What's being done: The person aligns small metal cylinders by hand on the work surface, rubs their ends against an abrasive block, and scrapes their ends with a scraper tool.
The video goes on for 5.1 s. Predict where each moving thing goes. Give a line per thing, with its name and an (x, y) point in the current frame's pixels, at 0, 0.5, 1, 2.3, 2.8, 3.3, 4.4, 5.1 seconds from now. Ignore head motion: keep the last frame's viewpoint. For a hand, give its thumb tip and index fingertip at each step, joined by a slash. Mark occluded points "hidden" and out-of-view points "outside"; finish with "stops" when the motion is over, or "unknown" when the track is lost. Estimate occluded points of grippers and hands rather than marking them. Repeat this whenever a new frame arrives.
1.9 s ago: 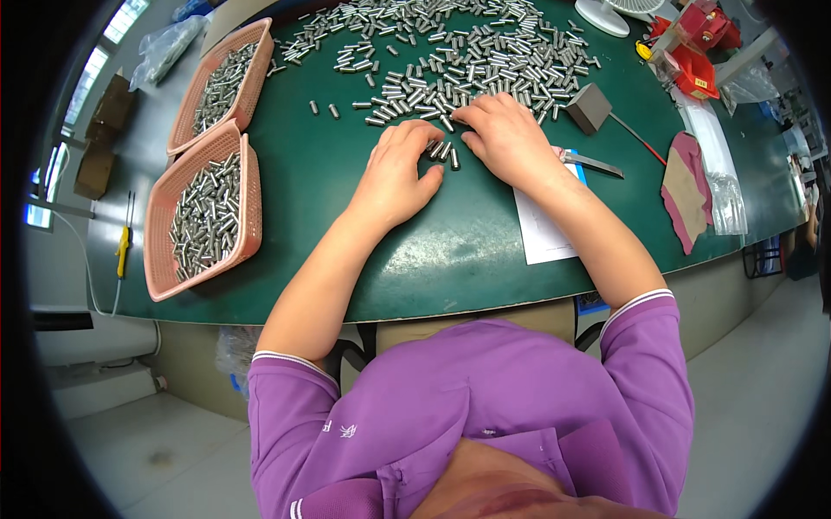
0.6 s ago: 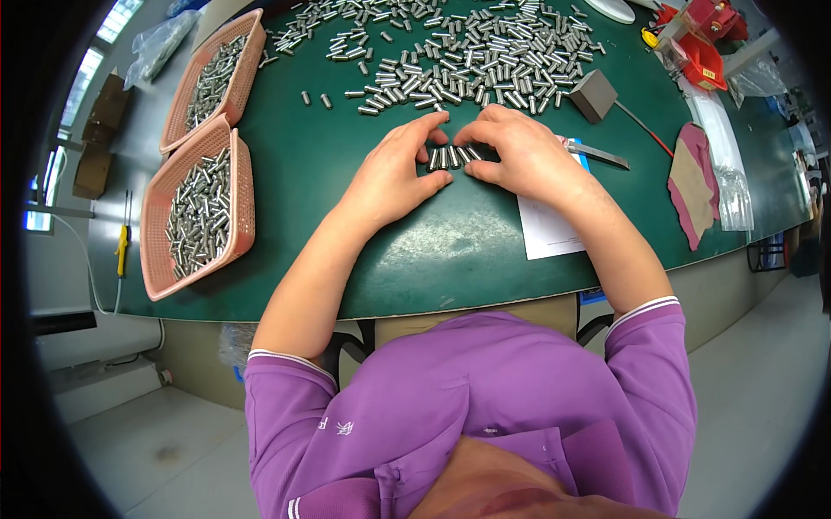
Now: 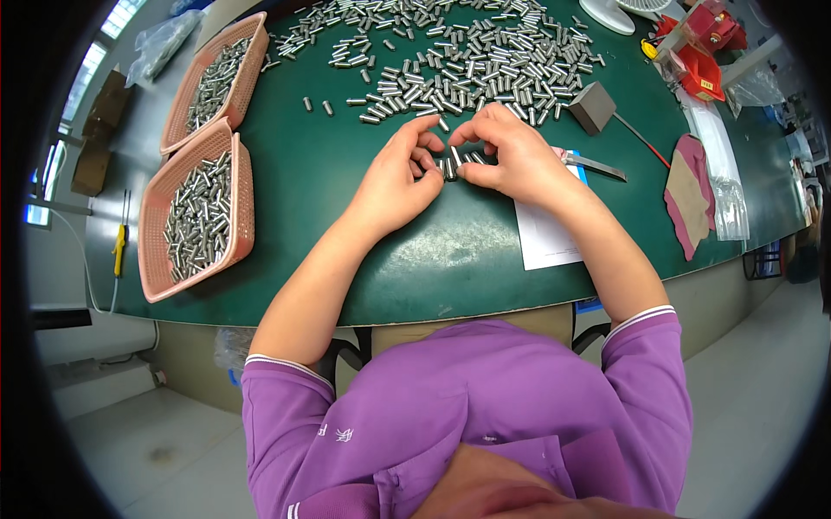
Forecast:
bunch of small metal cylinders: (454, 165) (439, 161) (440, 161) (429, 201) (431, 202) (435, 201) (446, 211) (457, 233)
left hand: (438, 179)/(434, 119) (441, 146)/(444, 126) (441, 145)/(444, 126) (429, 226)/(423, 182) (436, 219)/(434, 182) (442, 222)/(438, 188) (435, 229)/(441, 169) (418, 225)/(469, 212)
right hand: (468, 172)/(460, 146) (464, 153)/(449, 128) (490, 140)/(447, 120) (480, 164)/(460, 148) (473, 144)/(436, 132) (477, 146)/(459, 133) (457, 223)/(447, 195) (500, 226)/(487, 212)

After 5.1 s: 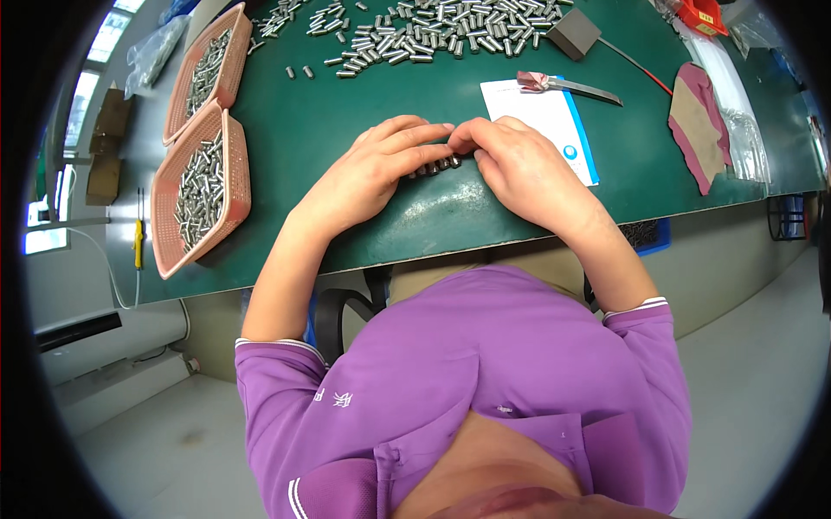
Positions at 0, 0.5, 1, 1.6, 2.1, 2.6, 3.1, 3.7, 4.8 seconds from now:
bunch of small metal cylinders: (435, 166) (442, 179) (467, 163) (478, 163) stops
white and blue paper booklet: (545, 122) (528, 138) (522, 138) (525, 134) (522, 138) (521, 137) (528, 155) stops
metal scraper with pink wrapped handle: (570, 87) (570, 87) (570, 87) (570, 87) (570, 87) (570, 87) (564, 92) (530, 29) (550, 74)
left hand: (397, 164)/(445, 144) (419, 193)/(453, 149) (462, 189)/(470, 121) (469, 194)/(478, 119) (449, 156)/(473, 113) (448, 169)/(472, 139) (465, 140)/(477, 125) (467, 135)/(469, 124) (468, 134)/(462, 130)
right hand: (478, 154)/(462, 141) (548, 173)/(542, 152) (514, 195)/(509, 166) (514, 194)/(512, 161) (514, 197)/(511, 164) (508, 191)/(513, 176) (537, 98)/(522, 80) (503, 28)/(500, 11) (567, 1)/(543, 73)

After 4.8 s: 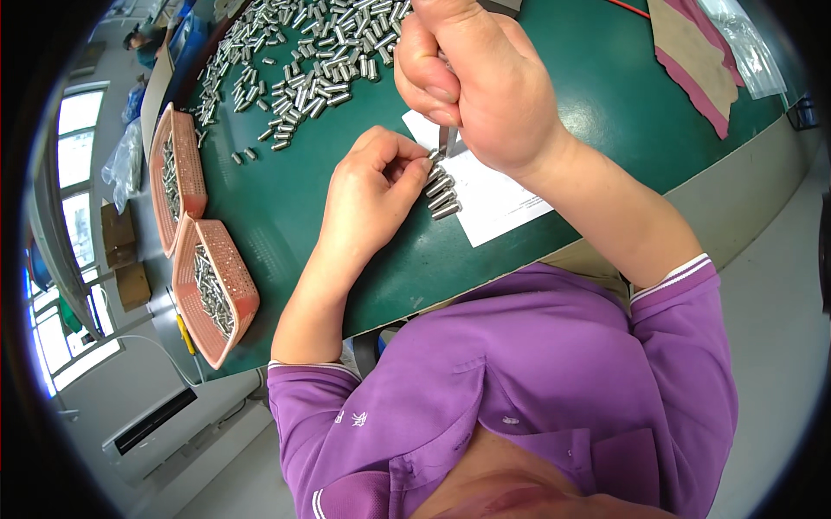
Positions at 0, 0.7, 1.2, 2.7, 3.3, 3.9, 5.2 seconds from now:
left hand: (421, 163)/(414, 160) (421, 163)/(416, 160) (422, 163)/(417, 160) (423, 164)/(417, 159) (423, 163)/(417, 158) (420, 174)/(426, 147) (425, 166)/(419, 167)
right hand: outside/(444, 94) outside/(438, 86) outside/(442, 91) outside/(470, 89) outside/(450, 100) outside/(469, 82) outside/(467, 95)

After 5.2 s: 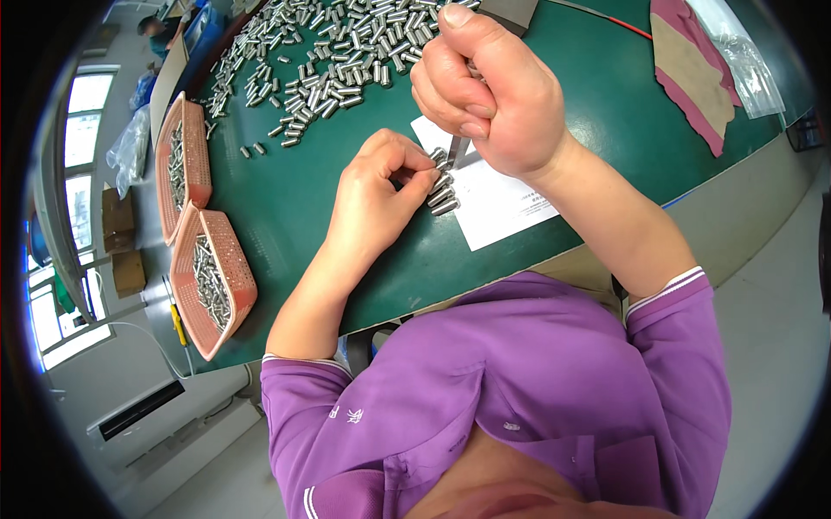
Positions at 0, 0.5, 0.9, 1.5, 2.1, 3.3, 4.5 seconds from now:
bunch of small metal cylinders: (441, 184) (442, 185) (441, 181) (440, 178) (438, 177) (437, 174) (435, 166)
metal scraper with pink wrapped handle: (466, 113) (440, 122) (465, 119) (467, 117) (449, 129) (465, 124) (474, 121)
left hand: (430, 171)/(424, 172) (425, 172)/(421, 169) (430, 182)/(424, 168) (431, 179)/(422, 176) (428, 175)/(419, 173) (432, 188)/(424, 179) (434, 182)/(424, 178)
right hand: (442, 12)/(475, 105) (415, 25)/(460, 119) (442, 9)/(486, 105) (443, 11)/(471, 109) (410, 35)/(456, 118) (426, 23)/(459, 106) (438, 15)/(476, 100)

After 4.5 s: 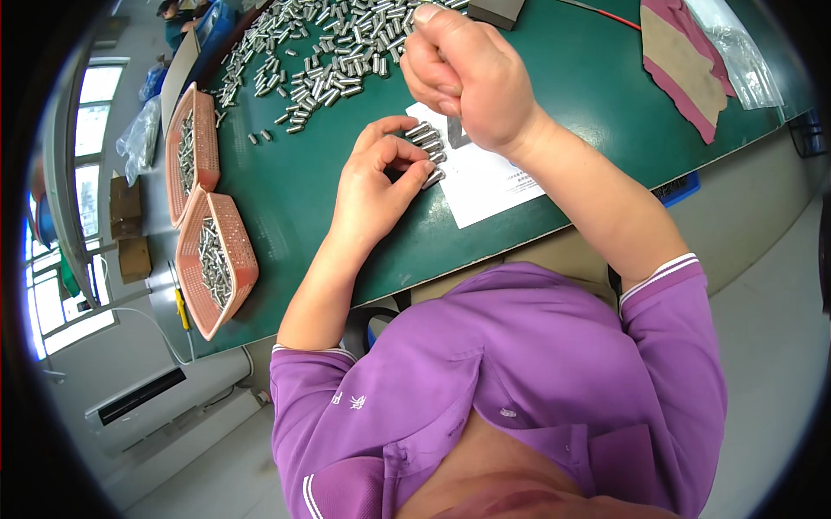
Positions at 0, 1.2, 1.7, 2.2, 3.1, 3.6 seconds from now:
bunch of small metal cylinders: (428, 152) hidden (431, 150) (436, 165) (430, 185) (434, 168)
metal scraper with pink wrapped handle: (452, 100) (444, 120) (465, 54) (502, 85) stops
right hand: (421, 10)/(456, 84) (411, 34)/(437, 109) (407, 34)/(430, 69) (456, 106)/(440, 100) (456, 166)/(437, 156) (582, 90)/(579, 67)

